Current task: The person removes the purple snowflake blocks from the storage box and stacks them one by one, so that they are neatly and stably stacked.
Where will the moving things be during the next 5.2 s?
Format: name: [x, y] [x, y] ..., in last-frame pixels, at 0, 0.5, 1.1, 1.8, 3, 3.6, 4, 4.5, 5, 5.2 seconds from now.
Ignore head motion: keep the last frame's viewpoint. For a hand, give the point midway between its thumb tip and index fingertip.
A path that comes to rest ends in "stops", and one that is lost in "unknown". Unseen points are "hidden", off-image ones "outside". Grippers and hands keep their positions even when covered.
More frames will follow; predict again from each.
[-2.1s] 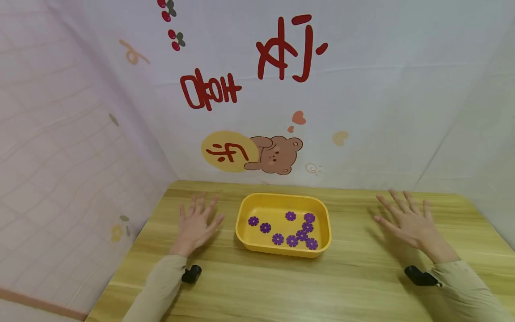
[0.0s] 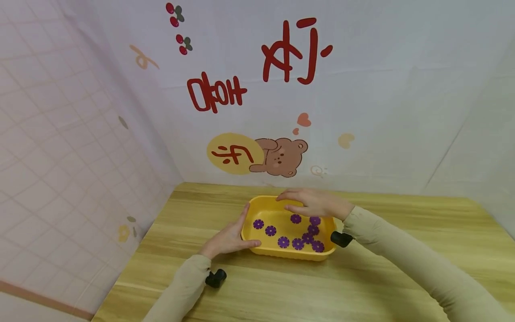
purple snowflake block: [270, 231] [270, 231] [270, 231] [271, 230] [275, 217] [293, 223] [300, 223] [308, 221] [324, 217] [331, 217]
right hand: [281, 206] [270, 215] [269, 226] [269, 233] [274, 220] [294, 227] [300, 227] [309, 225] [324, 222] [331, 221]

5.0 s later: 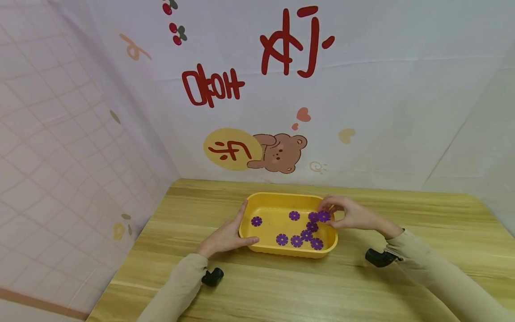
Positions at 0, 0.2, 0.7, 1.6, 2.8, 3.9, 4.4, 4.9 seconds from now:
purple snowflake block: [323, 216] [331, 216] [346, 216] [350, 211] stops
right hand: [324, 220] [331, 219] [346, 219] [351, 214] [323, 203] [284, 235] [283, 240] [279, 243]

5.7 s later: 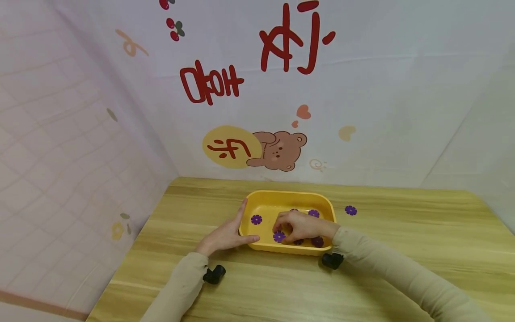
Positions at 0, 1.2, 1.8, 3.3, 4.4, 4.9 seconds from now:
purple snowflake block: [278, 236] [284, 222] [301, 216] [347, 205] [351, 208] [350, 208]
right hand: [278, 241] [284, 226] [302, 220] [349, 208] stops

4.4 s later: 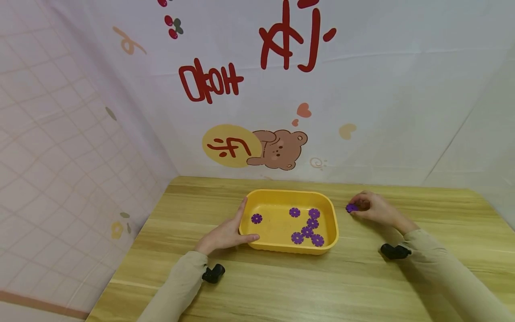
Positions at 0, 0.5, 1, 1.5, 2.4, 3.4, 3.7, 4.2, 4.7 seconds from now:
purple snowflake block: [295, 212] [295, 212] [295, 212] [295, 212] [295, 212] [293, 218] [290, 221] [286, 219] [290, 213]
right hand: [353, 211] [352, 210] [344, 202] [322, 200] [295, 212] [292, 222] [287, 225] [285, 224] [290, 216]

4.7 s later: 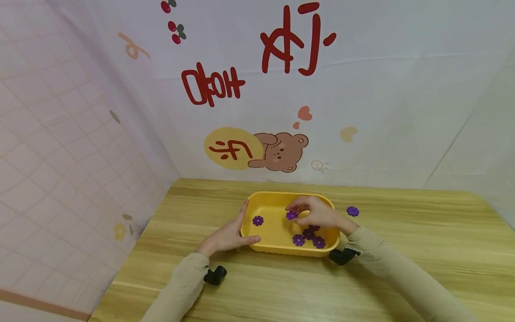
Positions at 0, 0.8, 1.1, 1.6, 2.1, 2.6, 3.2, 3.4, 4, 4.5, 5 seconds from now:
purple snowflake block: [291, 215] [312, 206] [321, 204] [338, 202] [351, 205] [353, 209] stops
right hand: [291, 218] [311, 210] [320, 208] [337, 204] [351, 208] [354, 211] [353, 212] [352, 212] [353, 212] [353, 212] [350, 206]

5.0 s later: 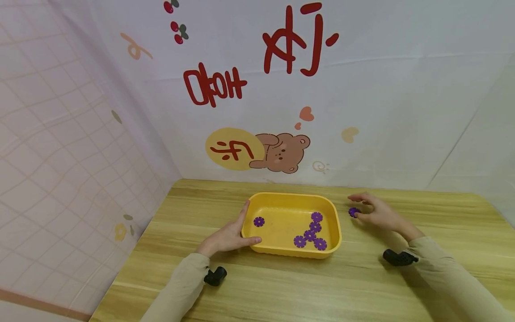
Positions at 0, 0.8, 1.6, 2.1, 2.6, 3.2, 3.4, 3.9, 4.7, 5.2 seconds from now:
purple snowflake block: [300, 241] [300, 241] [300, 241] [300, 241] [299, 241] [291, 237] [291, 236] [291, 237] [289, 229] [294, 222]
right hand: [352, 208] [329, 206] [308, 221] [301, 230] [297, 244] [290, 241] [290, 241] [288, 242] [288, 235] [292, 227]

